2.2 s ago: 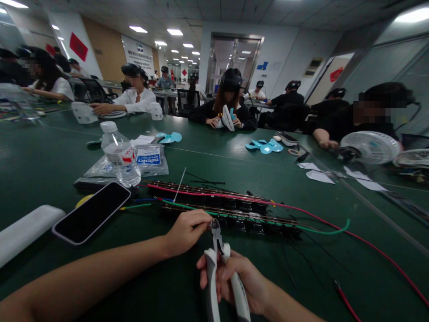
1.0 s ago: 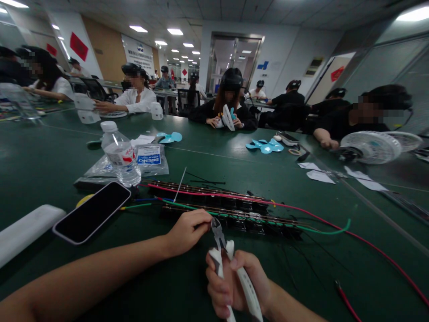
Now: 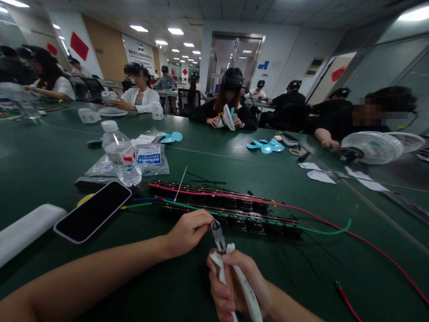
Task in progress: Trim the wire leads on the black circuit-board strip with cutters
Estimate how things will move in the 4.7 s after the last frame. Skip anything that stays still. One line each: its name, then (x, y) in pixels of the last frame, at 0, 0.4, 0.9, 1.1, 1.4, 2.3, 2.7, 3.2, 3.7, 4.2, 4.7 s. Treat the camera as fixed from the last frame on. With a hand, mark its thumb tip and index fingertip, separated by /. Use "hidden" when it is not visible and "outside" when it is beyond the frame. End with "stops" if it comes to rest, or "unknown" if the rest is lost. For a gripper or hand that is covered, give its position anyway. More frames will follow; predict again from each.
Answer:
right hand: (223, 254)/(218, 270) (224, 253)/(215, 268) (224, 249)/(204, 274) (225, 251)/(202, 268) (223, 252)/(201, 272) (223, 251)/(204, 272) (223, 250)/(208, 272) (222, 251)/(209, 273) (223, 250)/(212, 274) (222, 250)/(214, 275) (224, 252)/(206, 271)

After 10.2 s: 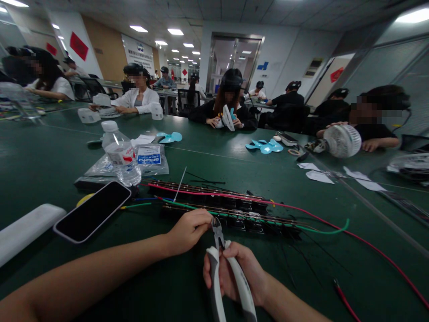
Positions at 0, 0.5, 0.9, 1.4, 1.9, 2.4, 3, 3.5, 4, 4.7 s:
right hand: (224, 248)/(205, 265) (223, 248)/(207, 267) (224, 249)/(208, 268) (224, 249)/(209, 268) (224, 248)/(210, 269) (224, 248)/(213, 269) (224, 250)/(207, 267) (223, 248)/(207, 266) (224, 248)/(211, 269) (223, 248)/(215, 271)

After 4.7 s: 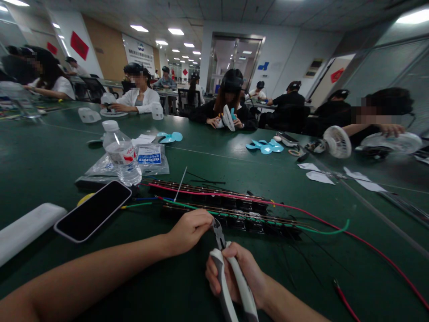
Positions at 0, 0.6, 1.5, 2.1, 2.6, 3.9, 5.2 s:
left hand: (211, 223)/(217, 230) (210, 217)/(215, 223) (210, 223)/(216, 227) (212, 224)/(216, 228) (210, 219)/(217, 220) (213, 228)/(216, 225) (209, 222)/(215, 228)
right hand: (224, 248)/(215, 270) (224, 254)/(213, 275) (222, 247)/(202, 265) (220, 240)/(204, 265) (223, 238)/(208, 261) (225, 235)/(210, 254) (222, 245)/(201, 270)

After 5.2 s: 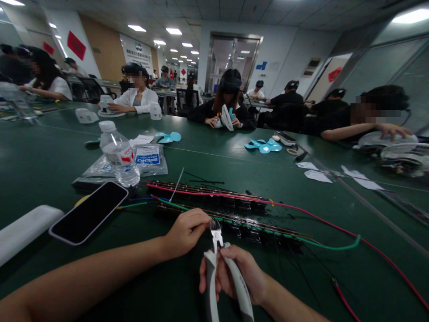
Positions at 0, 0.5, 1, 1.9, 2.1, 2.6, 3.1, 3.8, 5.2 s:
right hand: (221, 246)/(200, 271) (220, 244)/(201, 271) (220, 245)/(200, 272) (220, 245)/(206, 272) (220, 245)/(207, 273) (221, 244)/(214, 272) (221, 243)/(213, 272) (220, 245)/(202, 272) (221, 245)/(210, 273)

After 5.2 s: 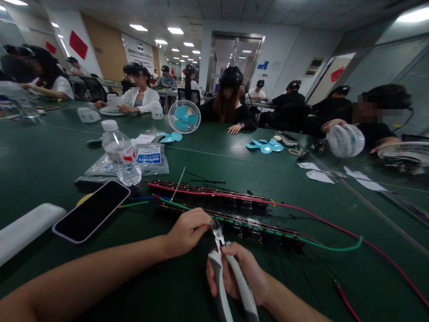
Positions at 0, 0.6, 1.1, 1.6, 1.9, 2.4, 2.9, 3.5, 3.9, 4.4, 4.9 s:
left hand: (210, 223)/(212, 232) (210, 223)/(213, 232) (210, 223)/(213, 231) (210, 223)/(212, 232) (210, 224)/(211, 232) (211, 224)/(212, 232) (211, 224)/(213, 231) (210, 223)/(214, 229) (212, 224)/(214, 229) (212, 224)/(216, 224) (209, 218)/(214, 221)
right hand: (223, 244)/(211, 272) (222, 245)/(205, 272) (223, 246)/(205, 270) (222, 246)/(210, 274) (223, 245)/(211, 273) (223, 245)/(215, 274) (223, 244)/(215, 272) (224, 243)/(212, 268) (225, 242)/(213, 268) (225, 236)/(212, 261) (224, 241)/(206, 265)

